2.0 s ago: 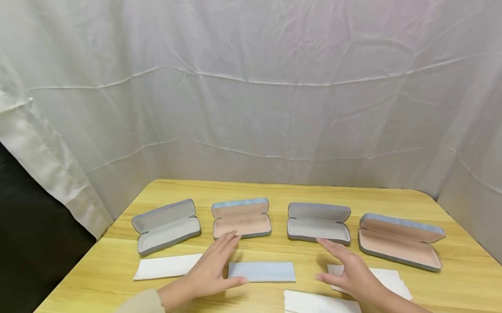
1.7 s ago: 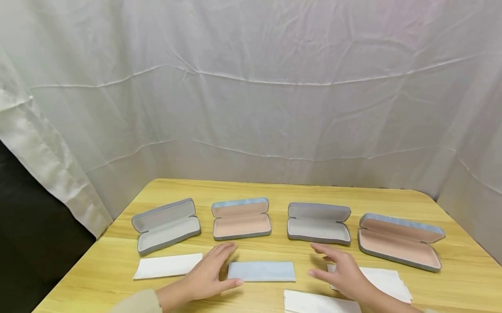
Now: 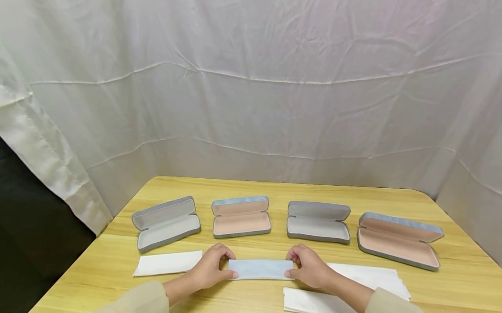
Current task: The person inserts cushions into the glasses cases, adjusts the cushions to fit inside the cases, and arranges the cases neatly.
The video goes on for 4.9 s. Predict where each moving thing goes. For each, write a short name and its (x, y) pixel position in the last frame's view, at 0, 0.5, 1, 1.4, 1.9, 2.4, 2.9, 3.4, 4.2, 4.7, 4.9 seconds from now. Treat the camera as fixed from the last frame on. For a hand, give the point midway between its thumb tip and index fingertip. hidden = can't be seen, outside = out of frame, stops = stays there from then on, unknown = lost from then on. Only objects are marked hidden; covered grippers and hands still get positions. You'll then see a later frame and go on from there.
folded light blue cloth: (261, 270) (262, 269) (262, 269) (261, 269) (257, 260) (249, 238) (242, 227) (240, 221) stops
left hand: (238, 267) (241, 270) (241, 268) (240, 267) (233, 259) (224, 241) (217, 231) (216, 224) stops
right hand: (287, 268) (287, 270) (286, 268) (288, 271) (288, 262) (281, 238) (271, 225) (267, 218) stops

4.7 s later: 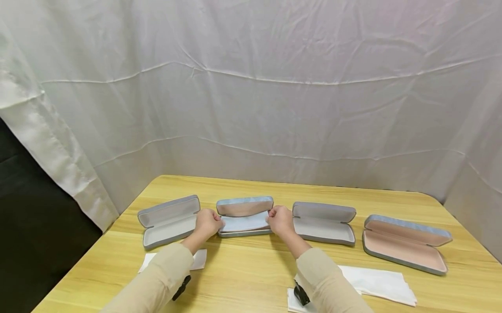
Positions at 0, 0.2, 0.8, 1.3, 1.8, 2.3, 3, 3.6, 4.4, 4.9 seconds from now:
folded light blue cloth: (245, 223) (245, 223) (245, 223) (245, 223) (246, 224) (246, 227) (248, 233) (248, 238) (249, 244) (250, 245)
blue glasses case with pink lining: (245, 217) (245, 217) (245, 217) (245, 217) (246, 217) (246, 220) (247, 226) (248, 231) (249, 237) (248, 239)
left hand: (224, 225) (224, 224) (221, 225) (222, 220) (225, 224) (226, 229) (226, 234) (226, 240) (225, 245) (222, 245)
right hand: (269, 219) (268, 219) (270, 220) (271, 214) (271, 219) (271, 225) (273, 233) (275, 239) (277, 246) (282, 233)

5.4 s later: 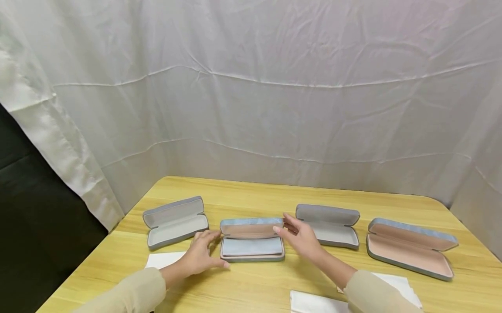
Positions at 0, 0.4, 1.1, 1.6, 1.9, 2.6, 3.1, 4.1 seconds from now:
right hand: (281, 220) (274, 216) (270, 219) (269, 221) (266, 222) (266, 227) stops

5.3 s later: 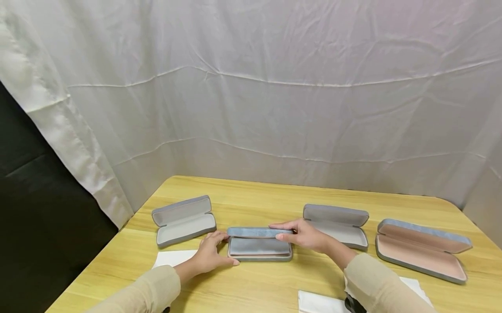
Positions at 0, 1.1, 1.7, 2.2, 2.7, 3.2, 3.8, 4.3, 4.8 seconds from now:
left hand: (236, 248) (236, 248) (237, 250) (238, 249) (238, 249) (239, 250) (240, 236) (257, 242) (279, 261)
right hand: (274, 231) (273, 234) (274, 236) (274, 245) (273, 250) (275, 250) (292, 250) (310, 261) (327, 277)

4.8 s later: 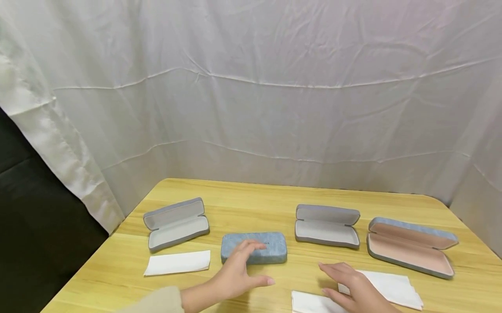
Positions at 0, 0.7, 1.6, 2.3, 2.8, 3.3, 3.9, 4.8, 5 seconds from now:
folded white cloth: (323, 305) (323, 305) (329, 306) (330, 306) (328, 293) (329, 274) (331, 258) (331, 234) (330, 231)
left hand: (272, 262) (288, 285) (303, 297) (301, 302) (302, 286) (302, 272) (305, 254) (306, 231) (305, 229)
right hand: (320, 276) (348, 296) (356, 304) unknown

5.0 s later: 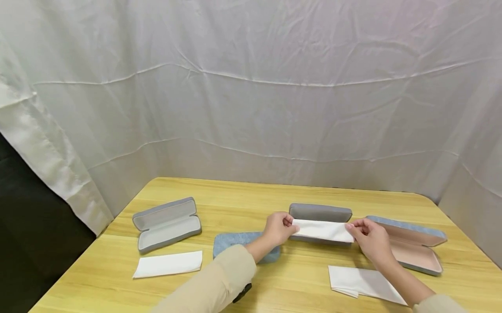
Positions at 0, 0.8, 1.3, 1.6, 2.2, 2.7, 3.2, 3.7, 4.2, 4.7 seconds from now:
folded white cloth: (322, 230) (322, 230) (321, 231) (320, 232) (319, 232) (318, 232) (318, 232) (318, 234) (317, 236) (316, 241)
grey glasses case: (321, 219) (321, 219) (321, 219) (321, 219) (321, 219) (321, 219) (321, 225) (320, 227) (319, 229) (320, 233)
left hand: (298, 228) (298, 228) (296, 227) (293, 227) (290, 226) (290, 220) (298, 225) (297, 230) (295, 233) (296, 238)
right hand: (348, 226) (345, 226) (344, 227) (343, 228) (347, 230) (348, 229) (347, 230) (347, 234) (347, 237) (347, 241)

